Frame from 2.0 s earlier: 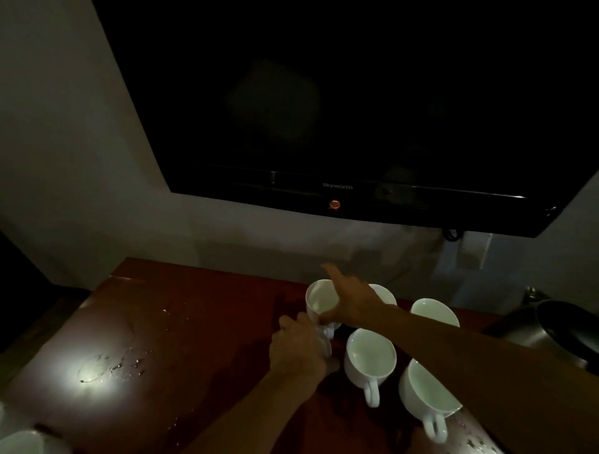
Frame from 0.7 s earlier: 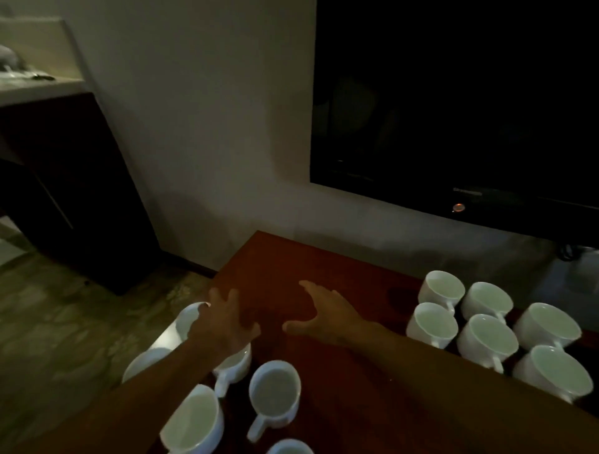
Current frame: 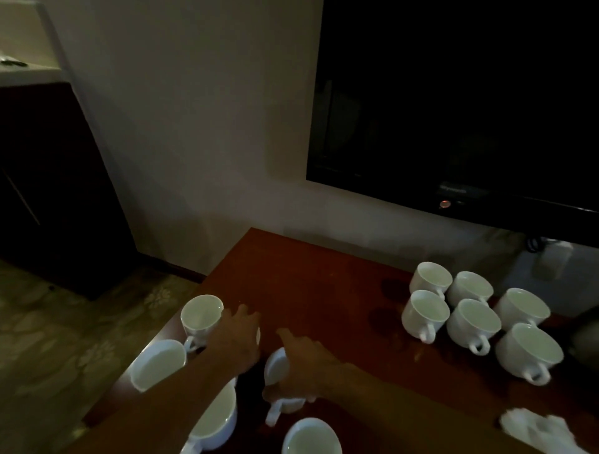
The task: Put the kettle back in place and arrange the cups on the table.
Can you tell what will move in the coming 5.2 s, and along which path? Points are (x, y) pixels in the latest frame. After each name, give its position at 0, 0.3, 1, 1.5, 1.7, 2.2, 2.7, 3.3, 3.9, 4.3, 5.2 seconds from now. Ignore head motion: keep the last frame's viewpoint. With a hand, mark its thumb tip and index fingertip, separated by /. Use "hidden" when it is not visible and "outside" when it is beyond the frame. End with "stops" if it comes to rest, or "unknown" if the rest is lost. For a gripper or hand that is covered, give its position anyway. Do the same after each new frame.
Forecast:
white cup: (241, 344) (261, 350) (414, 366) (430, 363) (430, 362) (420, 353) stops
white cup: (285, 381) (323, 369) (472, 378) (471, 372) (474, 372) stops
white cup: (202, 318) (202, 318) (202, 318) (202, 318) (202, 318) (202, 318) (202, 318) (202, 318) (212, 322) (268, 319) (399, 388)
white cup: (212, 417) (212, 417) (212, 417) (212, 417) (212, 417) (212, 417) (212, 417) (212, 417) (216, 403) (310, 371) (453, 436)
left hand: (261, 353)/(261, 321) (272, 352)/(272, 321) (432, 367)/(416, 330) (451, 362)/(428, 321) (453, 364)/(430, 323) (380, 311)/(350, 267) (230, 308)/(208, 266) (230, 337)/(214, 287) (231, 337)/(218, 293) (288, 336)/(274, 287) (424, 411)/(393, 348)
right hand: (269, 394)/(280, 327) (309, 382)/(314, 317) (459, 384)/(455, 324) (463, 380)/(453, 323) (465, 379)/(454, 321) (397, 326)/(394, 277) (235, 336)/(258, 285) (175, 395)/(224, 339) (187, 404)/(217, 353) (280, 366)/(305, 312) (429, 434)/(434, 376)

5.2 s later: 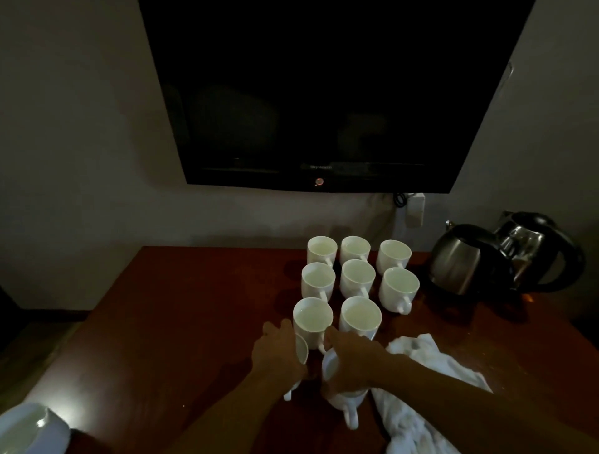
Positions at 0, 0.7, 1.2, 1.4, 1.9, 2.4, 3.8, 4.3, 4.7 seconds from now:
white cup: (33, 432) (33, 432) (33, 432) (33, 432) (33, 432) (37, 448) (421, 312) (466, 309) (465, 315)
white cup: (207, 451) (207, 451) (207, 451) (207, 451) (207, 451) outside (509, 341) (531, 337) (524, 338)
left hand: (316, 370)/(287, 325) (322, 367)/(286, 325) (216, 369)/(183, 304) (133, 396)/(107, 329) outside/(47, 384) (61, 452)/(66, 388) (459, 308)/(427, 269) (499, 316)/(474, 284) (495, 324)/(475, 289)
right hand: (318, 389)/(323, 337) (319, 385)/(324, 336) (239, 387)/(263, 334) (172, 422)/(207, 355) outside/(185, 403) outside/(188, 408) (490, 348)/(480, 293) (519, 343)/(505, 298) (511, 344)/(499, 303)

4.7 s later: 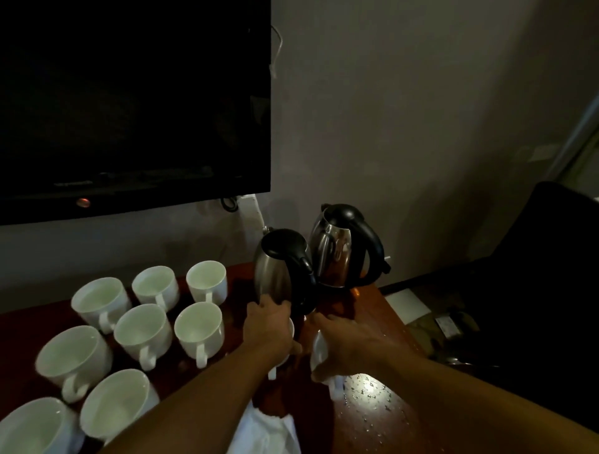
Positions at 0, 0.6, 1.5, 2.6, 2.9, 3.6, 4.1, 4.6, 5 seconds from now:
white towel: (265, 433) (265, 433) outside outside outside hidden hidden outside outside
left hand: (303, 348)/(289, 307) (278, 379)/(260, 326) outside outside outside unknown
right hand: (314, 373)/(310, 318) (291, 384)/(299, 323) outside outside outside/(242, 436) unknown

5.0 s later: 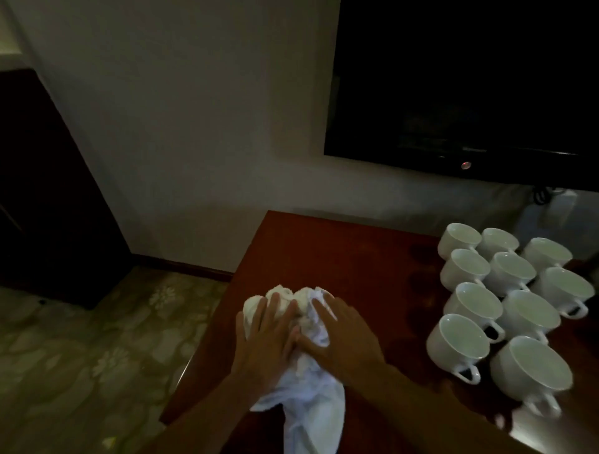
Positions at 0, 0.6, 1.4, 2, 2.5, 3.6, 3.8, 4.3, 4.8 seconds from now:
white towel: (298, 365) (295, 321) (313, 263) (324, 262) (333, 326) (371, 265) (373, 263) (336, 292) (274, 357)
left hand: (301, 344)/(291, 307) (298, 297)/(296, 275) (313, 241)/(307, 220) (327, 230)/(324, 216) (338, 304)/(332, 284) (374, 222)/(375, 223) (375, 220)/(373, 220) (333, 258)/(332, 250) (268, 326)/(268, 302)
right hand: (294, 334)/(313, 292) (287, 297)/(311, 269) (313, 229)/(324, 220) (325, 227)/(336, 222) (344, 297)/(357, 281) (382, 237)/(396, 230) (383, 232)/(397, 224) (342, 262)/(356, 250) (277, 320)/(297, 297)

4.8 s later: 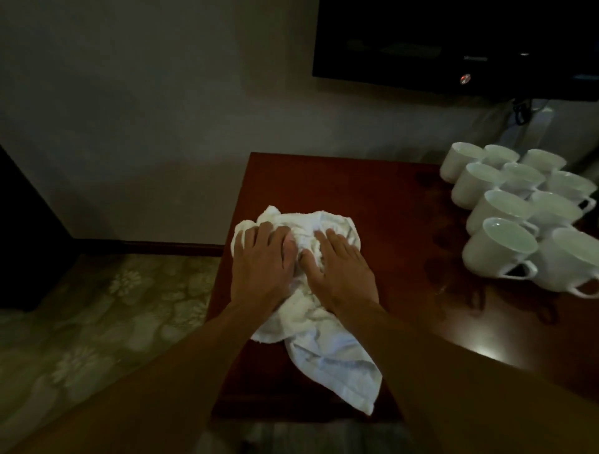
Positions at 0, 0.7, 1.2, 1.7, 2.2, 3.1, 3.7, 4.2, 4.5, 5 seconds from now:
white towel: (304, 295) (340, 306) (383, 230) (384, 187) (382, 195) (392, 270) (402, 299) (415, 296) (435, 289) outside
left hand: (290, 263)/(284, 237) (345, 299)/(335, 256) (386, 202)/(376, 194) (388, 155)/(380, 159) (386, 170)/(376, 165) (389, 247)/(374, 244) (396, 263)/(379, 252) (416, 221)/(393, 245) (452, 189)/(418, 224) outside
right hand: (304, 251)/(318, 227) (358, 275)/(366, 244) (397, 202)/(413, 192) (400, 158)/(411, 156) (395, 170)/(406, 170) (412, 243)/(426, 224) (426, 269)/(433, 247) (430, 266)/(431, 253) (427, 261)/(433, 264) outside

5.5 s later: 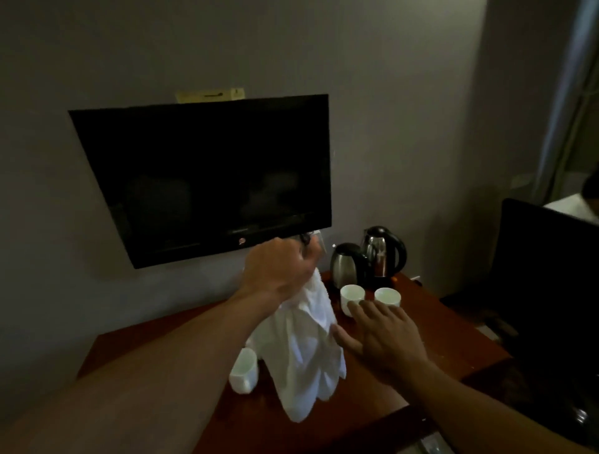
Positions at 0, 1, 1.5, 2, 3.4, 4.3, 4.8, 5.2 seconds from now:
white towel: (299, 342) (468, 304) (457, 325) (446, 319) (438, 329) stops
left hand: (316, 235)/(293, 270) (465, 256)/(452, 279) (448, 309)/(439, 290) (433, 294)/(424, 294) (437, 297)/(424, 292) (312, 212)/(300, 193) (280, 221)/(264, 199) (287, 222)/(264, 201)
right hand: (332, 324)/(346, 297) (470, 281)/(479, 272) (468, 298)/(464, 295) (446, 305)/(436, 299) (451, 293)/(439, 285) (341, 205)/(340, 182) (331, 212)/(326, 185) (341, 211)/(337, 186)

